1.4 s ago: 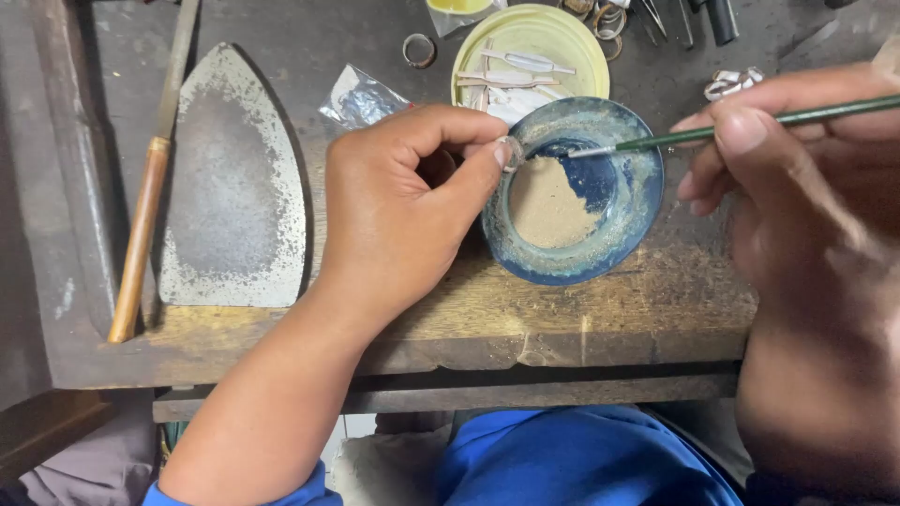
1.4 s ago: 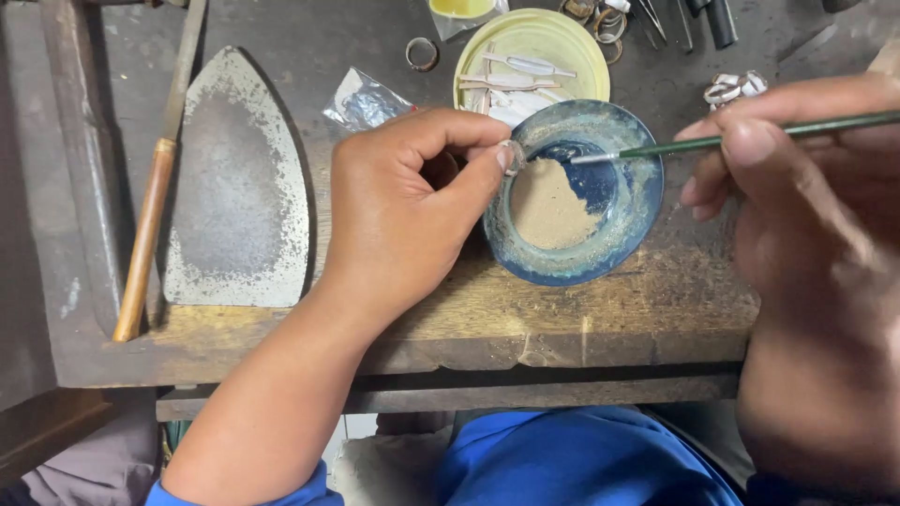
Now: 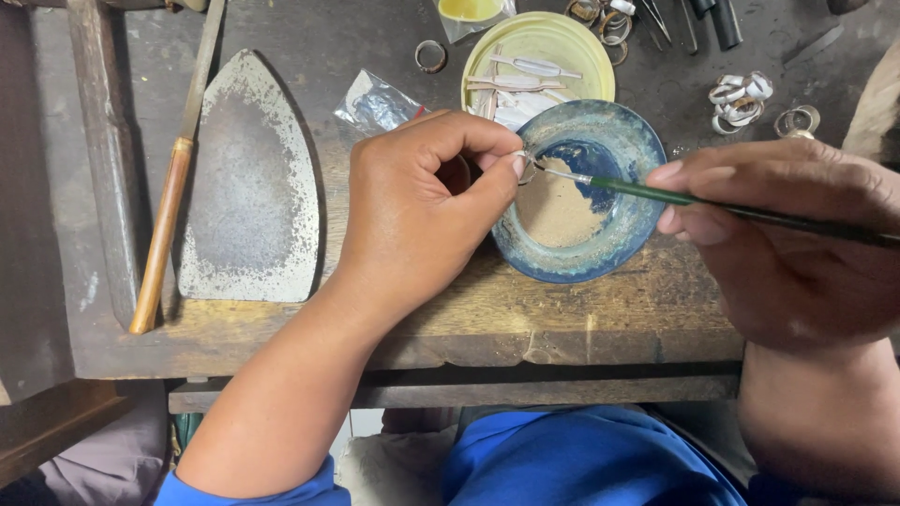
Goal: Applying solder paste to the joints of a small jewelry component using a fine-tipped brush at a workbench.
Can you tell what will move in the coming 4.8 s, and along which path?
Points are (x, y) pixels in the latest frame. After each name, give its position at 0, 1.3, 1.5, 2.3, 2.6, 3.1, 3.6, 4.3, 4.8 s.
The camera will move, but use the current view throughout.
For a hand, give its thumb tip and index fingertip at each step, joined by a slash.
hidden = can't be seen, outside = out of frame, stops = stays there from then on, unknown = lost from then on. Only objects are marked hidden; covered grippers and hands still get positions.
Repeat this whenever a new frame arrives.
green fine-tipped brush: (724, 208) (716, 124) (719, 125) (735, 175) (736, 179) (736, 182) (752, 177) (871, 241) (826, 165)
left hand: (513, 158)/(522, 167) (511, 155)/(525, 141) (511, 155)/(525, 141) (518, 167)/(531, 149) (518, 167)/(531, 149) (521, 167)/(534, 149) (515, 169)/(528, 158) (522, 166)/(525, 173) (521, 167)/(529, 179)
right hand: (671, 197)/(694, 177) (671, 119)/(664, 123) (676, 119)/(667, 124) (722, 189)/(699, 163) (713, 190)/(683, 170) (724, 195)/(708, 162) (757, 185)/(748, 153) (891, 155)/outside (762, 160)/(761, 154)

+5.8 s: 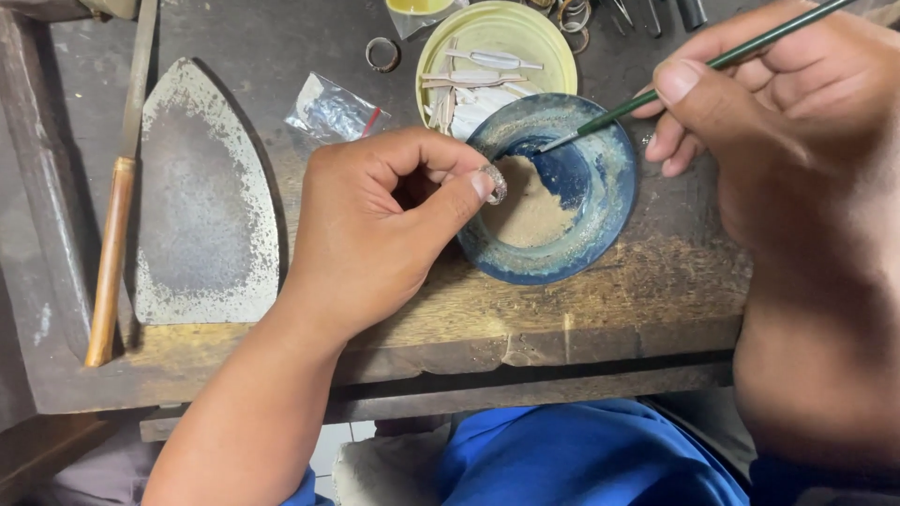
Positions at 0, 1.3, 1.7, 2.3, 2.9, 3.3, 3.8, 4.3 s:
small silver ring: (494, 184) (491, 184) (492, 185) (493, 185) (511, 238) (526, 244) (537, 206) (535, 206)
green fine-tipped brush: (703, 69) (740, 145) (722, 150) (728, 153) (584, 210) (596, 209) (616, 186) (616, 190)
left hand: (484, 176)/(488, 189) (487, 179)/(491, 188) (486, 178)/(497, 186) (488, 179)/(494, 186) (515, 220)/(532, 217) (515, 218)/(542, 210) (531, 212)/(529, 186) (517, 201)/(526, 187)
right hand: (666, 72)/(666, 72) (738, 146)/(734, 111) (704, 153)/(684, 140) (710, 149)/(707, 133) (565, 219)/(524, 212) (555, 219)/(534, 215) (556, 202)/(551, 183) (553, 209)/(553, 181)

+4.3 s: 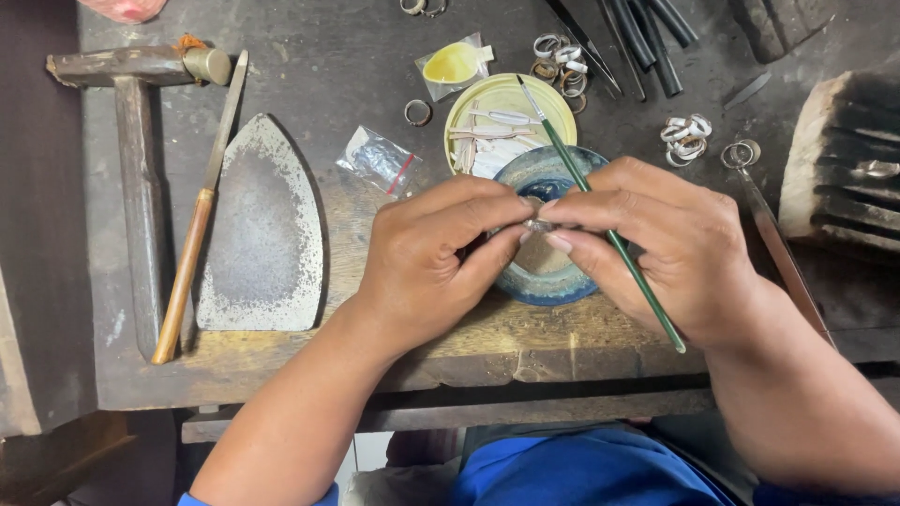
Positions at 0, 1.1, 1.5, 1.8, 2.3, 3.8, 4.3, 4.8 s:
small silver ring: (537, 226) (519, 199) (507, 192) (489, 179) (496, 182) (506, 207) stops
green fine-tipped brush: (600, 214) (692, 179) (723, 172) (681, 144) (671, 143) (686, 193) (682, 198) (707, 188)
left hand: (523, 222)/(530, 211) (504, 200)/(508, 193) (496, 194)/(501, 191) (478, 183)/(485, 182) (482, 189)/(489, 192) (494, 204)/(505, 200) (495, 204)/(506, 200) (494, 205)/(505, 211)
right hand: (552, 229)/(551, 206) (632, 196)/(643, 206) (680, 169)/(681, 166) (638, 147)/(642, 145) (629, 149)/(631, 149) (654, 201)/(667, 182) (654, 201)/(665, 184) (642, 194)/(653, 212)

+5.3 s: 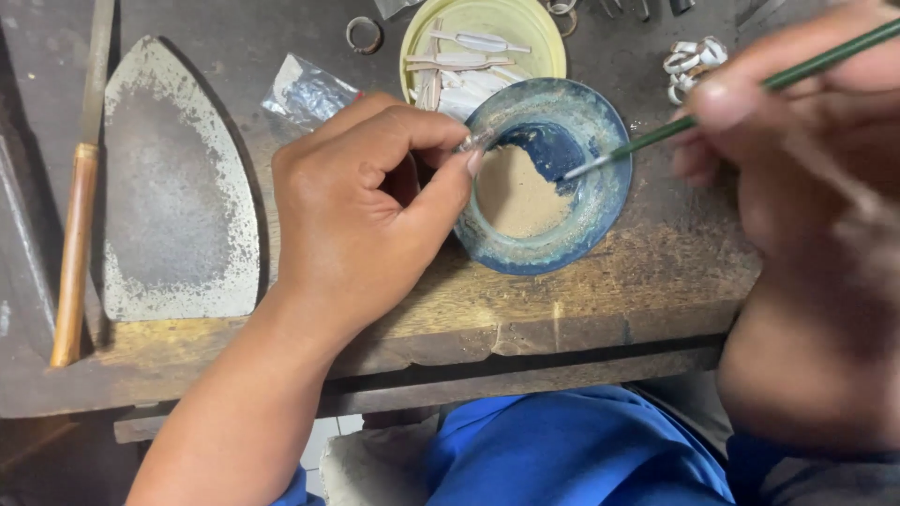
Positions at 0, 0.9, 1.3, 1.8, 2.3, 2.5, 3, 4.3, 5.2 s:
small silver ring: (475, 142) (464, 129) (469, 146) (471, 162) (472, 163) (473, 163) (465, 155) (478, 150) (480, 150)
green fine-tipped brush: (738, 98) (686, 72) (718, 99) (692, 157) (688, 164) (685, 170) (708, 70) (707, 143) (702, 148)
left hand: (466, 148)/(465, 158) (446, 131)/(457, 126) (452, 140)/(465, 133) (459, 148)/(474, 128) (454, 148)/(475, 131) (454, 148)/(475, 132) (443, 142)/(470, 127) (460, 152)/(470, 152) (463, 150)/(474, 149)
right hand: (679, 104)/(683, 102) (628, 74)/(622, 90) (706, 91)/(669, 90) (660, 168)/(683, 132) (647, 175)/(670, 140) (636, 175)/(657, 144) (661, 77)/(667, 73) (682, 150)/(701, 119) (658, 147)/(684, 131)

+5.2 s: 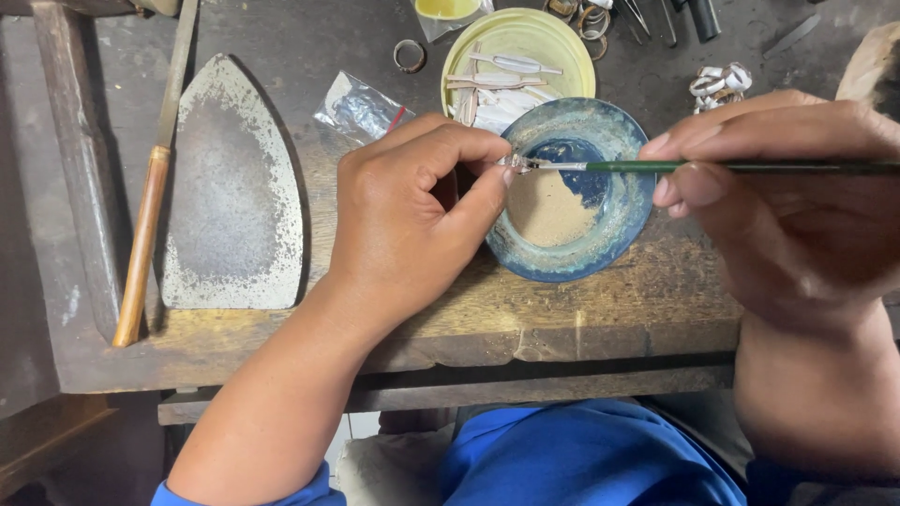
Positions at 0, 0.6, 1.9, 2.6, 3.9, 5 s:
green fine-tipped brush: (724, 167) (732, 119) (737, 137) (721, 167) (706, 101) (724, 165)
left hand: (501, 162)/(511, 162) (496, 162)/(507, 161) (503, 162)/(509, 156) (503, 165)/(510, 158) (502, 159)/(509, 143) (506, 169)/(514, 151)
right hand: (683, 165)/(707, 151) (704, 119)/(707, 112) (723, 135)/(711, 118) (700, 172)/(716, 144) (651, 101)/(653, 108) (720, 174)/(723, 139)

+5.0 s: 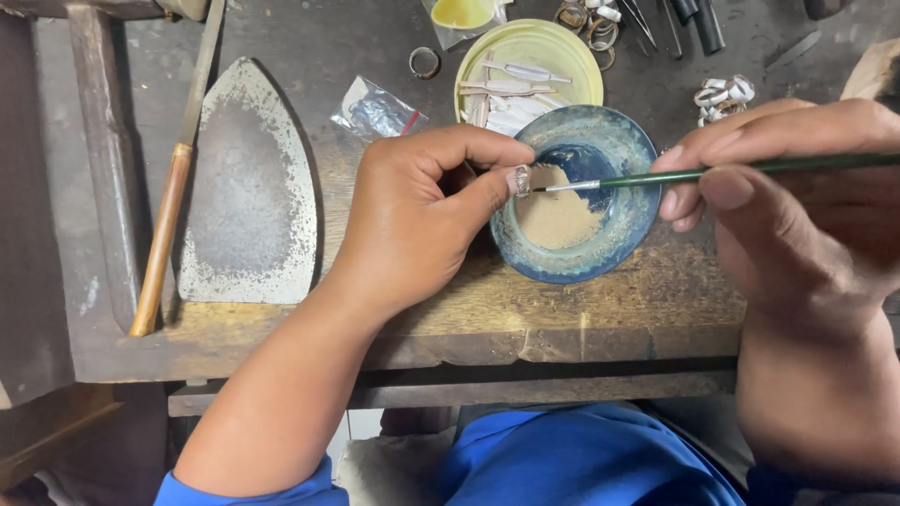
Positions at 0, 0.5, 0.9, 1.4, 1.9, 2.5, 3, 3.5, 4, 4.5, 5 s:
green fine-tipped brush: (728, 171) (725, 179) (720, 113) (710, 116) (722, 114) (729, 166) (726, 167) (726, 173) (724, 178) (739, 167) (751, 137)
right hand: (725, 181)/(728, 147) (717, 186)/(713, 160) (668, 112)/(674, 115) (651, 113)/(659, 119) (675, 112)/(683, 114) (694, 175)/(678, 163) (700, 177)/(687, 160) (694, 179)/(705, 161) (695, 181)/(699, 169) (667, 175)/(678, 184) (679, 148)/(704, 160)

